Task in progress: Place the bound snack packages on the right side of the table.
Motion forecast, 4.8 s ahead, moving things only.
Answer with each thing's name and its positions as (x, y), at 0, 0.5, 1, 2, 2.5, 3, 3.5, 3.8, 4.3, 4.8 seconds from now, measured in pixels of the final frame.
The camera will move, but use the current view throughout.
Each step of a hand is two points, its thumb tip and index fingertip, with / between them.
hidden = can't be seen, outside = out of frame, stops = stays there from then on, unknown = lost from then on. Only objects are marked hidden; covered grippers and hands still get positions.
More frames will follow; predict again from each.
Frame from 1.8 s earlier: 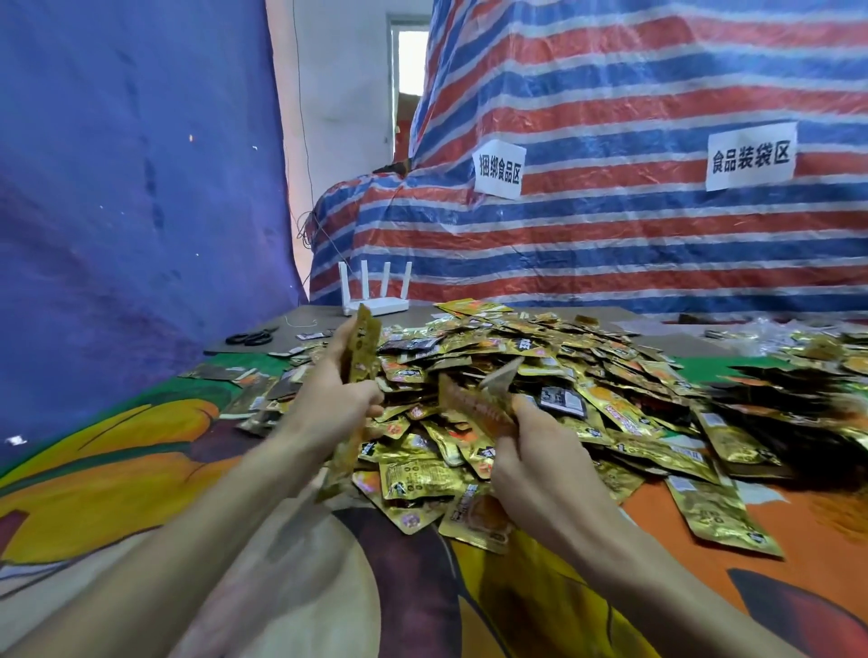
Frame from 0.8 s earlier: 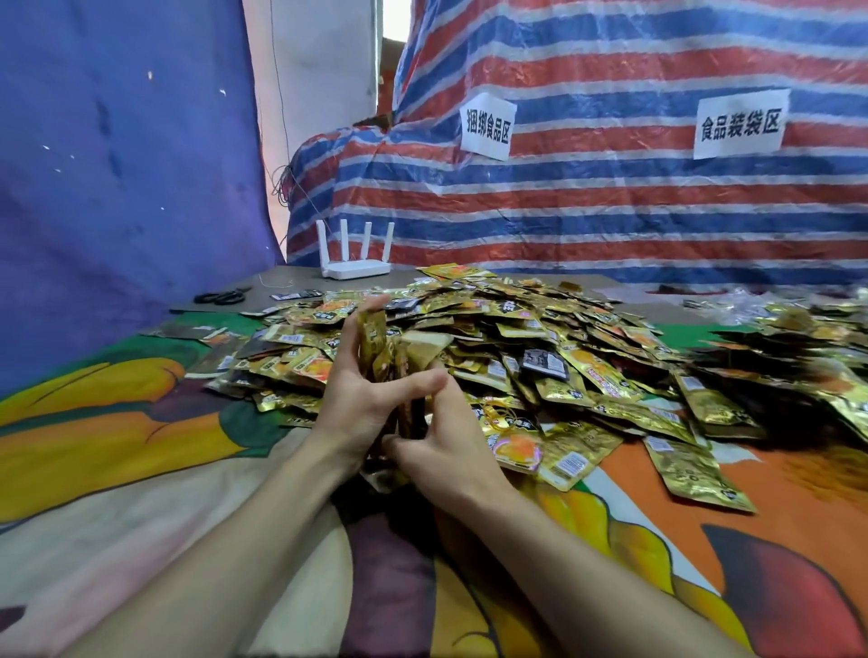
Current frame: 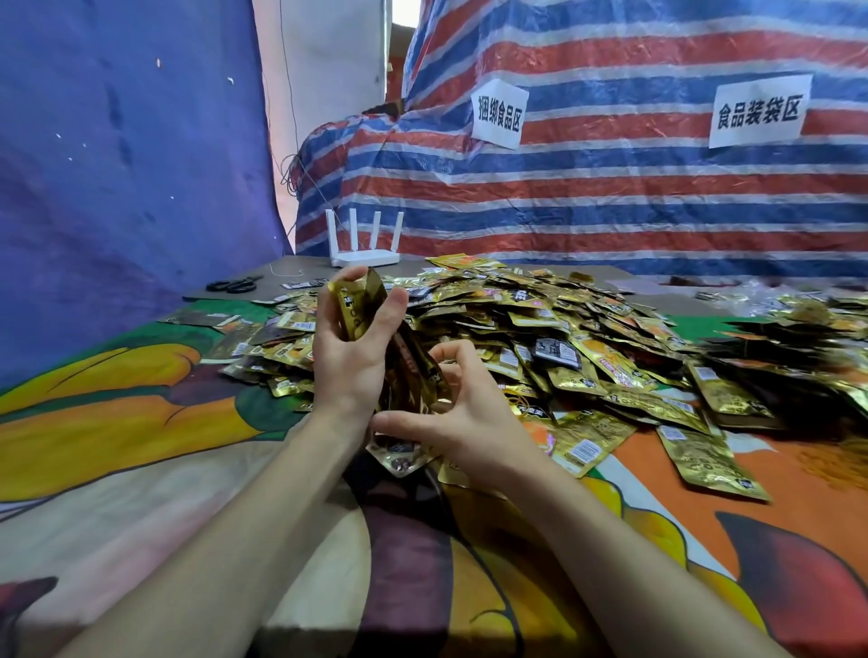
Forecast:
stack of gold snack packets: (393, 346) (399, 350) (400, 363) (398, 376) (399, 381) (399, 383) (401, 383) (406, 384) (416, 394) (408, 387)
thin yellow rubber band: hidden hidden hidden hidden hidden hidden hidden hidden (471, 354) (509, 337)
left hand: (401, 291)/(377, 274) (423, 311)/(373, 261) (452, 353)/(404, 282) (424, 370)/(420, 298) (427, 373)/(412, 287) (428, 377)/(421, 299) (432, 378)/(426, 301) (437, 383)/(436, 304) (436, 384)/(460, 321) (428, 373)/(461, 313)
right hand: (371, 424)/(418, 361) (375, 425)/(421, 371) (375, 429)/(399, 376) (518, 403)/(509, 408) (505, 409)/(511, 413) (518, 358)/(520, 368) (517, 370)/(523, 386) (493, 345)/(490, 367) (474, 344)/(471, 361) (512, 324)/(493, 302)

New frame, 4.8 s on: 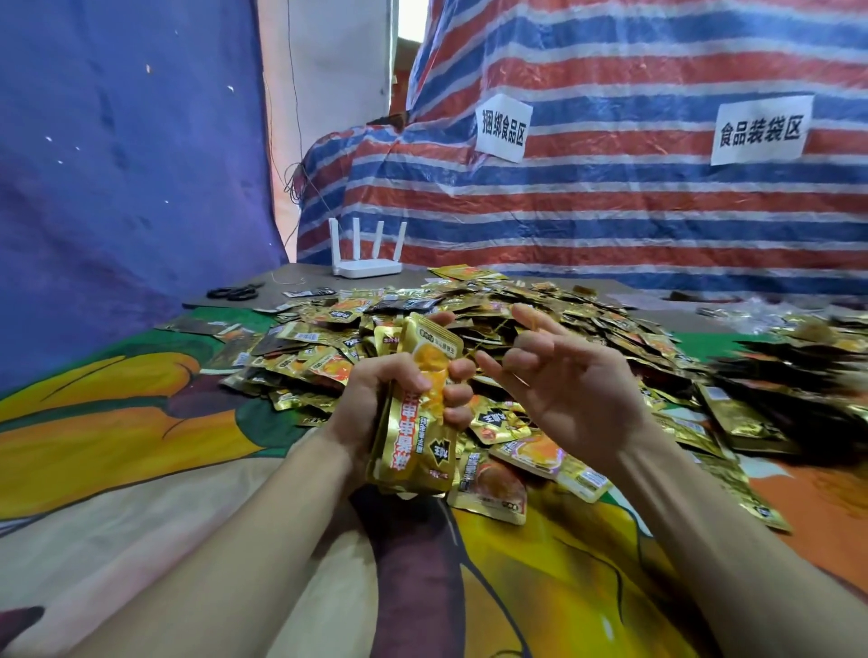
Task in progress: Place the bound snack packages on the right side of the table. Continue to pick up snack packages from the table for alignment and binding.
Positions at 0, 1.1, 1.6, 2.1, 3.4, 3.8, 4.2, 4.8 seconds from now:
stack of gold snack packets: (420, 407) (417, 374) (424, 377) (430, 370) (706, 404) stops
thin yellow rubber band: (522, 355) (417, 384) hidden hidden hidden hidden hidden hidden
left hand: (441, 393)/(474, 330) (410, 320)/(408, 332) (413, 328)/(439, 351) (438, 333)/(419, 309) (463, 424)/(467, 385) (433, 483)/(434, 384) (402, 378)/(407, 327) (388, 356)/(401, 328)
right hand: (525, 341)/(506, 319) (401, 416)/(417, 351) (438, 390)/(421, 355) (420, 437)/(445, 352) (578, 378)/(595, 360) (493, 413)/(527, 394) (433, 394)/(446, 338) (426, 393)/(440, 371)

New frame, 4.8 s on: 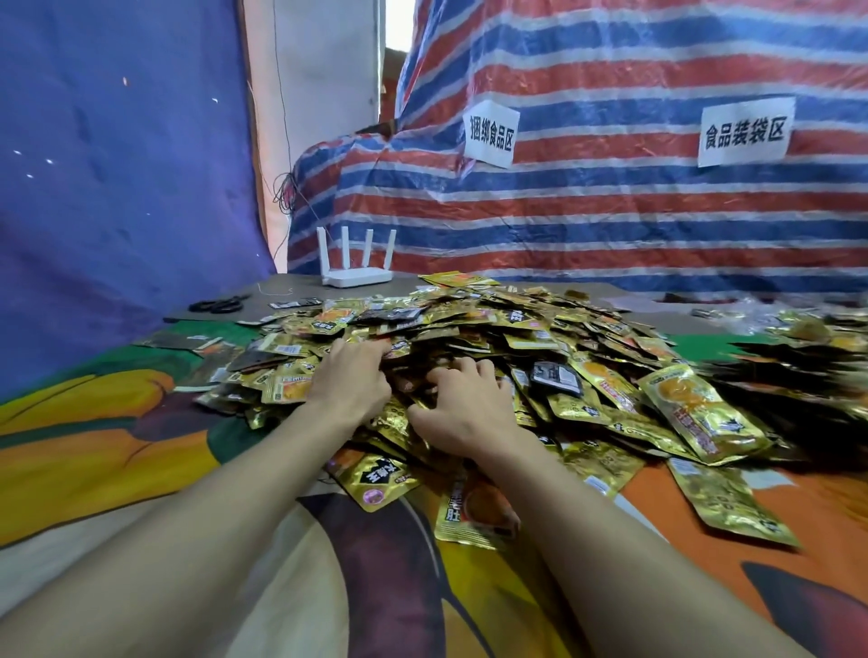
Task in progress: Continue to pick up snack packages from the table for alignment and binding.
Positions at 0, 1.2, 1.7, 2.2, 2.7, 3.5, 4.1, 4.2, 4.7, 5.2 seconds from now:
stack of gold snack packets: hidden (424, 350) (408, 382) (410, 414) (385, 401) (411, 378) (399, 413) (388, 408) (396, 420) (392, 417)
left hand: (370, 368)/(385, 338) (400, 398)/(371, 371) (369, 333)/(354, 344) (427, 398)/(411, 406) (411, 395)/(390, 363) (423, 416)/(401, 355) (421, 423)/(442, 396) (410, 411)/(433, 392) (436, 427)/(433, 370) (421, 425)/(432, 377)
right hand: (410, 406)/(426, 383) (416, 346)/(415, 344) (402, 354)/(404, 352) (441, 319)/(410, 383) (416, 404)/(420, 374) (456, 329)/(403, 333) (422, 339)/(386, 351) (433, 323)/(400, 335) (534, 432)/(560, 413) (526, 428)/(549, 430)

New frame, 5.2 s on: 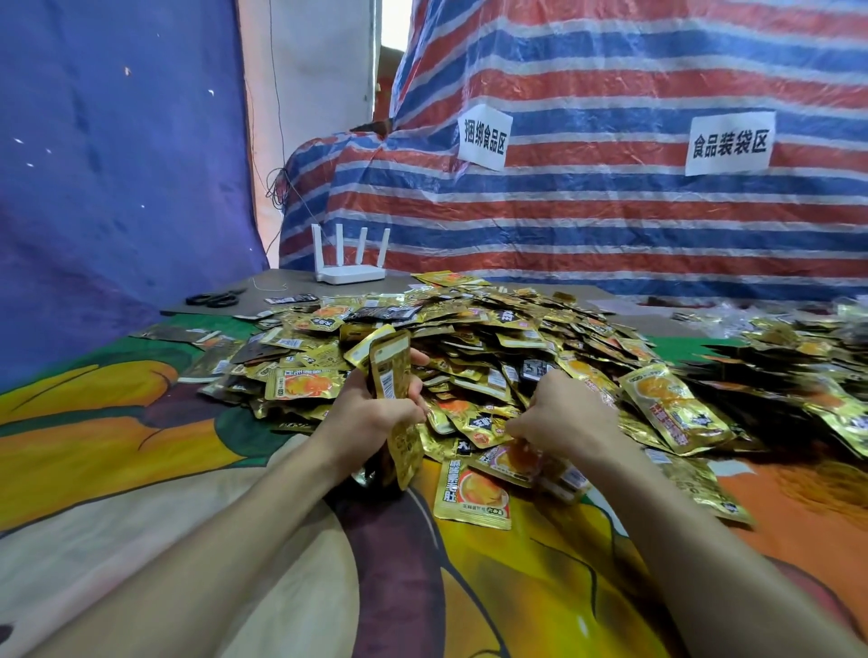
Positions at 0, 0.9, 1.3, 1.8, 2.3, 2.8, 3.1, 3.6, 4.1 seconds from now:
stack of gold snack packets: (393, 407) (384, 400) (385, 403) (363, 372) (341, 349) (344, 360) (409, 361) (662, 312) hidden
left hand: (421, 415)/(430, 371) (417, 401)/(443, 367) (417, 404)/(445, 367) (388, 346)/(384, 329) (360, 322)/(381, 322) (368, 327)/(397, 324) (422, 335)/(442, 351) (451, 377)/(454, 397) (431, 385)/(427, 388)
right hand: (515, 420)/(536, 422) (498, 372)/(498, 386) (511, 369)/(505, 376) (428, 385)/(437, 333) (341, 403)/(389, 337) (381, 356)/(396, 357) (410, 372)/(421, 359) (637, 320)/(685, 305) (607, 338)/(630, 328)

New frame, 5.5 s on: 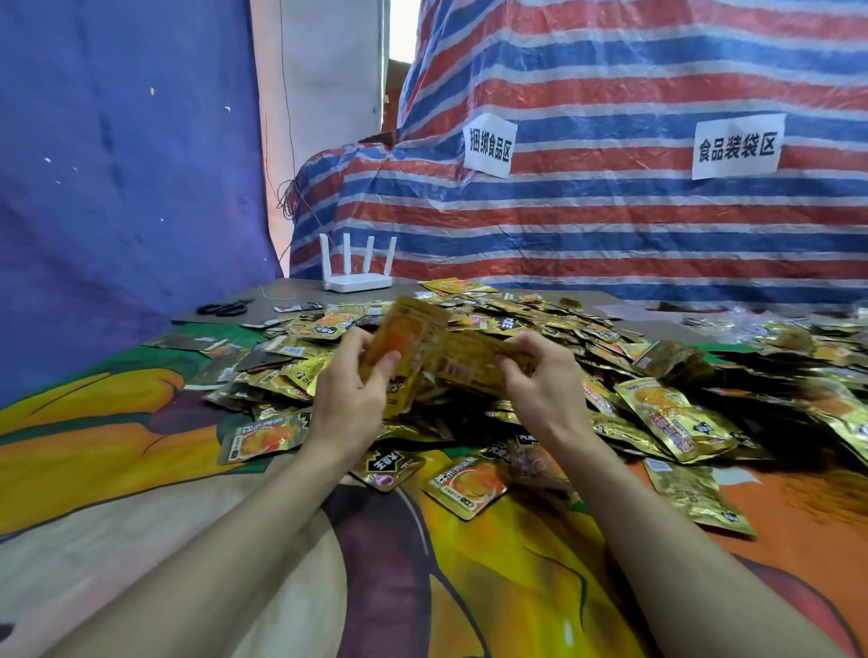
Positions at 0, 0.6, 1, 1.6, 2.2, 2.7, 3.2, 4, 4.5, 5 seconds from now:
stack of gold snack packets: (407, 353) (420, 374) (438, 383) (417, 373) (412, 394) (400, 406) (401, 418) (397, 424) (393, 426) (386, 425)
left hand: (396, 349)/(389, 357) (404, 366)/(427, 365) (428, 376)/(425, 364) (401, 365)/(409, 356) (444, 394)/(449, 363) (421, 417)/(446, 395) (419, 421)/(439, 377) (432, 409)/(460, 400) (429, 413)/(454, 403) (423, 397)/(444, 397)
right hand: (501, 355)/(496, 350) (509, 337)/(499, 344) (494, 330)/(484, 331) (462, 374)/(459, 355) (432, 394)/(408, 368) (489, 387)/(479, 389) (525, 455)/(534, 451) (450, 397)/(458, 401) (452, 400)/(460, 409) (507, 353)/(500, 358)

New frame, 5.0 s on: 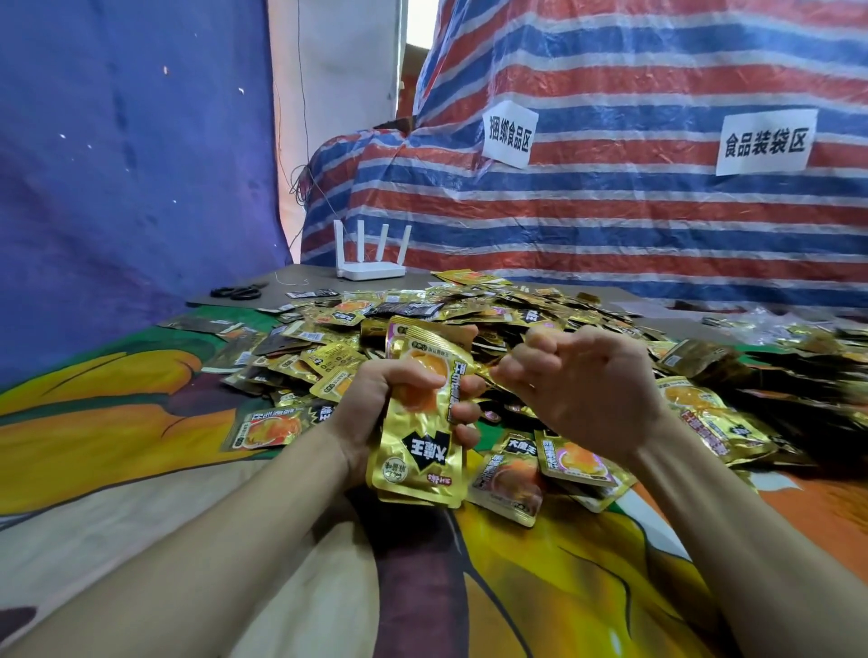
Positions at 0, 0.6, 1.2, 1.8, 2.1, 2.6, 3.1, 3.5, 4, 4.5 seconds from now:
stack of gold snack packets: (422, 415) (392, 379) (406, 368) (413, 368) (448, 374) (686, 366) (693, 381) (700, 393) stops
handful of gold snack packets: hidden hidden hidden hidden hidden hidden hidden hidden (370, 376) (394, 320)
left hand: (459, 388)/(479, 389) (411, 348)/(415, 356) (385, 318)/(406, 332) (390, 315)/(441, 324) (465, 339)/(482, 347) (488, 367)/(487, 412) (419, 394)/(425, 361) (412, 428)/(406, 363) (398, 388)/(410, 372) (383, 313)/(393, 324)
right hand: (547, 345)/(542, 350) (430, 408)/(436, 377) (386, 413)/(414, 354) (429, 362)/(424, 361) (446, 372)/(447, 356) (680, 365)/(712, 345) (613, 370)/(637, 346) (489, 420)/(487, 368) (513, 375)/(507, 377) (485, 390)/(473, 359)

